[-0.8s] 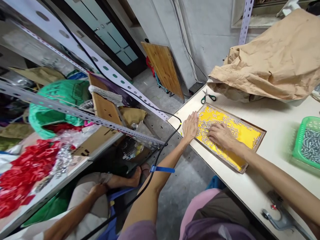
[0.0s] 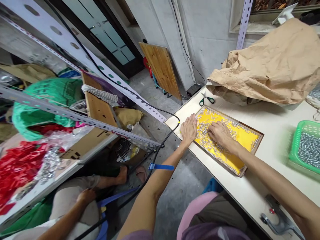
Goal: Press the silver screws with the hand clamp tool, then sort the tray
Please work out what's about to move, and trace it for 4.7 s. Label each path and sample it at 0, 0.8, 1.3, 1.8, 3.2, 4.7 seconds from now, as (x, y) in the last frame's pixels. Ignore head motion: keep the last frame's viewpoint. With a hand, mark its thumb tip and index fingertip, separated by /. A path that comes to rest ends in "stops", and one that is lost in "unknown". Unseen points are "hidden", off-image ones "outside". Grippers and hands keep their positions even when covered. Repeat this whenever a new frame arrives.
bunch of silver screws: (210, 132) (212, 136) (215, 137) (214, 136) (217, 135) (218, 134)
left hand: (194, 120)/(195, 114) (210, 133)/(214, 136) (216, 139)/(214, 144) (211, 138)/(211, 141) (208, 129)/(210, 123) (219, 133)/(218, 135)
right hand: (209, 130)/(209, 132) (212, 137)/(212, 137) (215, 139)/(217, 137) (214, 135)/(215, 135) (225, 127)/(222, 129) (218, 131)/(220, 133)

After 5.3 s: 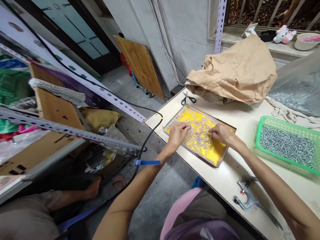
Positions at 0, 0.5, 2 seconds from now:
left hand: (190, 125)/(190, 129) (188, 129)/(189, 125) (197, 135)/(199, 134)
right hand: (214, 132)/(209, 136) (198, 131)/(198, 134) (206, 131)/(207, 133)

